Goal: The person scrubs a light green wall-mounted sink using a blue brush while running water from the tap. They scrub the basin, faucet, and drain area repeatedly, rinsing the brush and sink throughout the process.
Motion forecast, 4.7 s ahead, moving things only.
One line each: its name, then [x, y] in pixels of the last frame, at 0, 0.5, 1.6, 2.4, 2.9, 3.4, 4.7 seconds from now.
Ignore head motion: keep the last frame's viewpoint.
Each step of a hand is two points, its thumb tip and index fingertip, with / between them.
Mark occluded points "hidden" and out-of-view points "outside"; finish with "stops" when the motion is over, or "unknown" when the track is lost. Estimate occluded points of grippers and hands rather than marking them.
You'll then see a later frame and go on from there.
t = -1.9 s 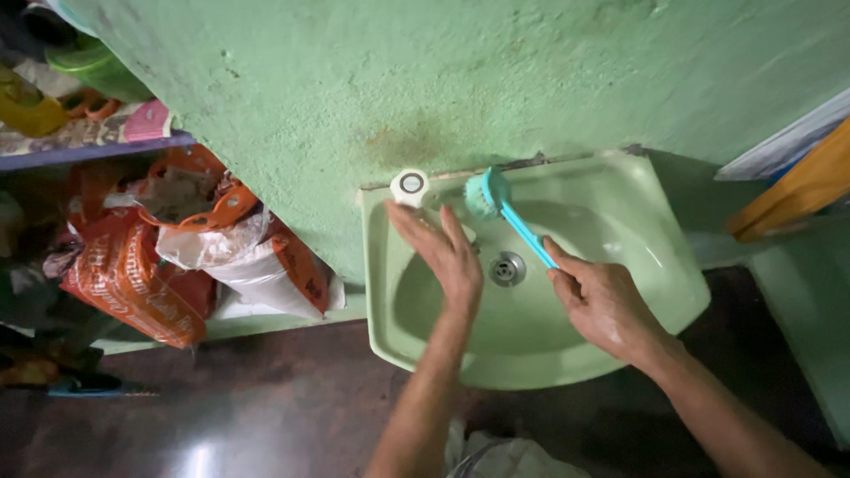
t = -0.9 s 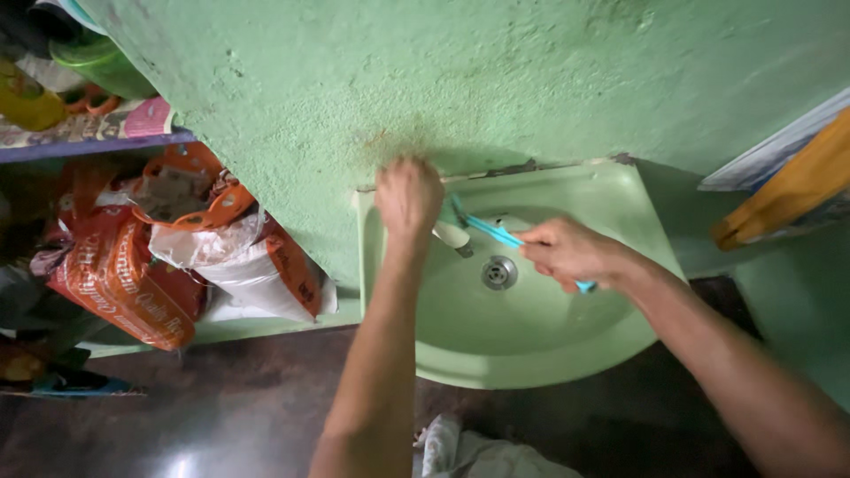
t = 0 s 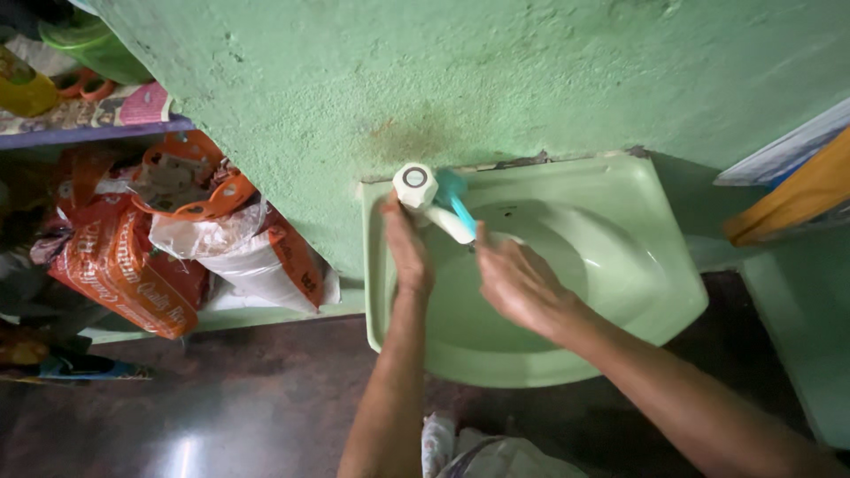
blue scrub brush: [469, 223] [488, 237] [535, 229] [578, 222] [565, 219] [607, 214] [693, 228]
left hand: [391, 207]/[402, 183] [431, 216]/[404, 187] [433, 203]/[413, 178] [433, 146]/[432, 159] [407, 145]/[424, 158] [394, 190]/[413, 182] [403, 188]/[418, 175]
right hand: [496, 272]/[484, 221] [517, 276]/[508, 239] [565, 272]/[565, 233] [585, 272]/[589, 226] [577, 271]/[579, 228] [620, 258]/[632, 217] [714, 274]/[719, 236]

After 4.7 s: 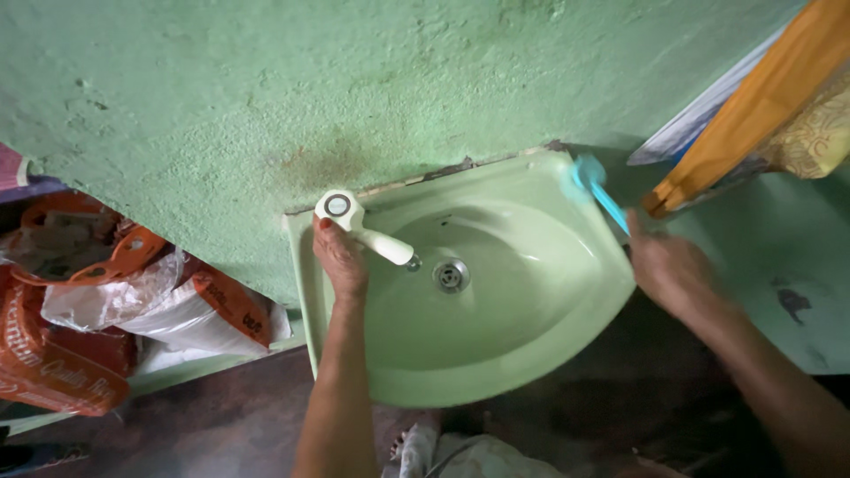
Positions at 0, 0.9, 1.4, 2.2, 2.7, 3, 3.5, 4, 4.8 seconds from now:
blue scrub brush: [612, 210] [596, 194] [664, 299] [524, 388] [536, 336] [537, 325] [482, 343] [510, 320] [435, 303]
left hand: [324, 225]/[341, 205] [324, 224]/[340, 207] [322, 223]/[338, 206] [457, 384]/[436, 365] [478, 392]/[465, 388] [440, 378]/[428, 377] [459, 388]/[446, 378] [454, 389]/[429, 381] [350, 308]/[365, 270]
right hand: [639, 250]/[636, 213] [619, 227]/[621, 209] [706, 352]/[686, 296] [602, 447]/[564, 386] [596, 355]/[568, 331] [579, 339]/[567, 333] [522, 341]/[519, 336] [545, 335]/[539, 331] [469, 327]/[455, 303]

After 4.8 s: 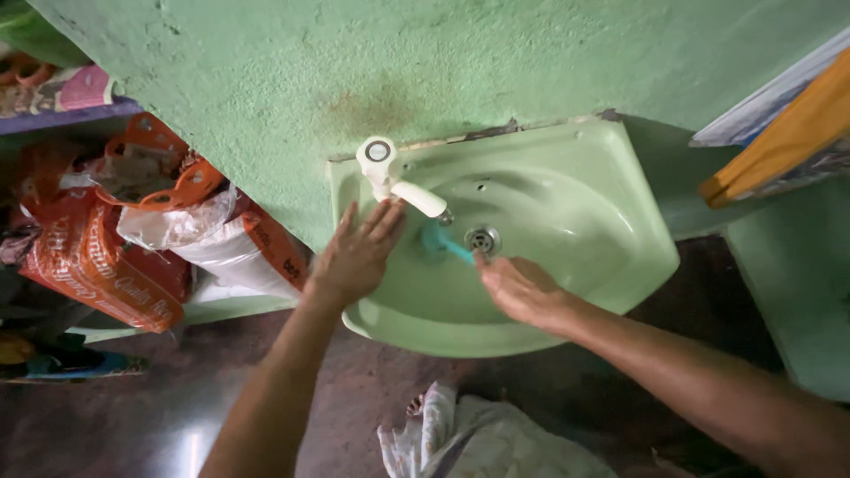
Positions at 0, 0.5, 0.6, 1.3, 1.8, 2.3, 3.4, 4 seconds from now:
blue scrub brush: [465, 255] [470, 247] [427, 267] [474, 218] [466, 205] [550, 182] [489, 194] [571, 183]
left hand: [383, 245]/[402, 211] [363, 178]/[362, 152] [347, 149]/[370, 134] [378, 123]/[384, 120] [412, 133]/[395, 126] [415, 130]/[409, 135] [372, 144]/[393, 153] [384, 159]/[395, 147]
right hand: [496, 283]/[486, 258] [462, 265]/[461, 279] [447, 283]/[447, 296] [476, 240]/[468, 238] [507, 244]/[502, 200] [553, 227]/[557, 187] [529, 241]/[530, 195] [568, 234]/[579, 187]

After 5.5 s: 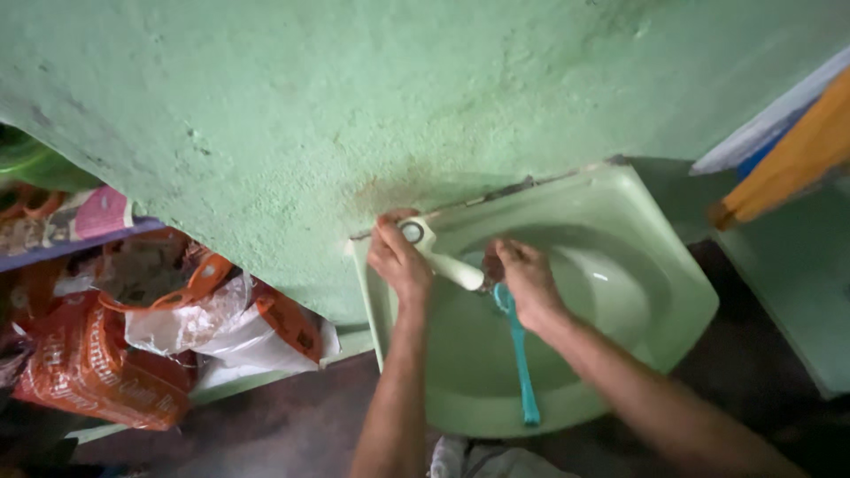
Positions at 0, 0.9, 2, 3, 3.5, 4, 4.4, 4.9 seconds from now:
left hand: [385, 214]/[418, 219] [397, 233]/[395, 214] [397, 212]/[422, 223] [439, 227]/[438, 231] [413, 241]/[402, 227] [404, 235]/[410, 225] [398, 219]/[424, 230] [439, 237]/[430, 239]
right hand: [495, 245]/[486, 245] [378, 214]/[376, 197] [466, 207]/[461, 219] [491, 268]/[490, 276] [426, 224]/[423, 231] [466, 282]/[464, 291] [475, 213]/[470, 226] [484, 262]/[481, 265]

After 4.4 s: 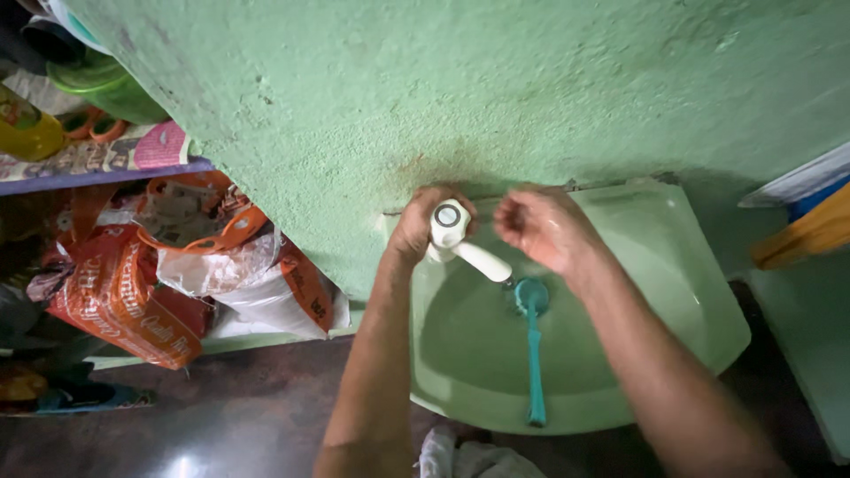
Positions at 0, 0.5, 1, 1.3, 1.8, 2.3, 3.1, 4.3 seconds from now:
blue scrub brush: [534, 347] [534, 347] [534, 347] [534, 347] [534, 347] [534, 347] [534, 347] [587, 295]
left hand: [443, 189]/[465, 205] [479, 214]/[469, 215] [432, 218]/[433, 201] [430, 185]/[445, 192] [485, 205]/[475, 215] [435, 215]/[441, 201] [431, 205]/[452, 197] [466, 175]/[469, 195]
right hand: [518, 197]/[511, 209] [517, 248]/[513, 251] [525, 232]/[528, 239] [476, 180]/[465, 194] [497, 268]/[491, 274] [485, 196]/[476, 208] [523, 243]/[521, 249] [595, 332]/[576, 307]

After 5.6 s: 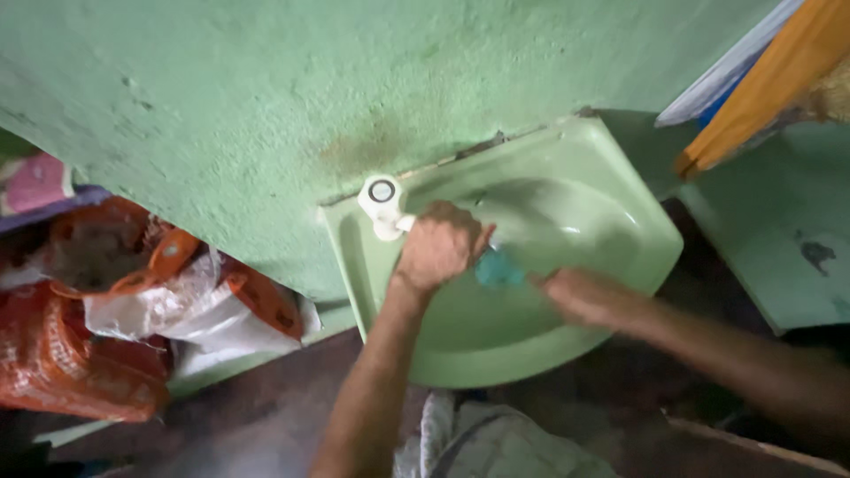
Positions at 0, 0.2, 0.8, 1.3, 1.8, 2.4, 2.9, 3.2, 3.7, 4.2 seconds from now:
blue scrub brush: [530, 280] [514, 276] [524, 260] [527, 289] [547, 251] [555, 254] [513, 289] [512, 280] [521, 272] [517, 280]
left hand: [492, 233]/[466, 241] [483, 225]/[460, 236] [470, 201]/[461, 212] [471, 209]/[461, 222] [470, 206]/[458, 222] [467, 208]/[458, 221] [469, 210]/[458, 225] stops
right hand: [544, 282]/[545, 287] [539, 283]/[538, 284] [534, 278]/[546, 292] [546, 290]/[558, 304] [558, 264]/[571, 280] [551, 278]/[557, 287] [530, 284]/[553, 298] [534, 282]/[527, 286] [535, 292]/[521, 281] [529, 314]/[505, 292]

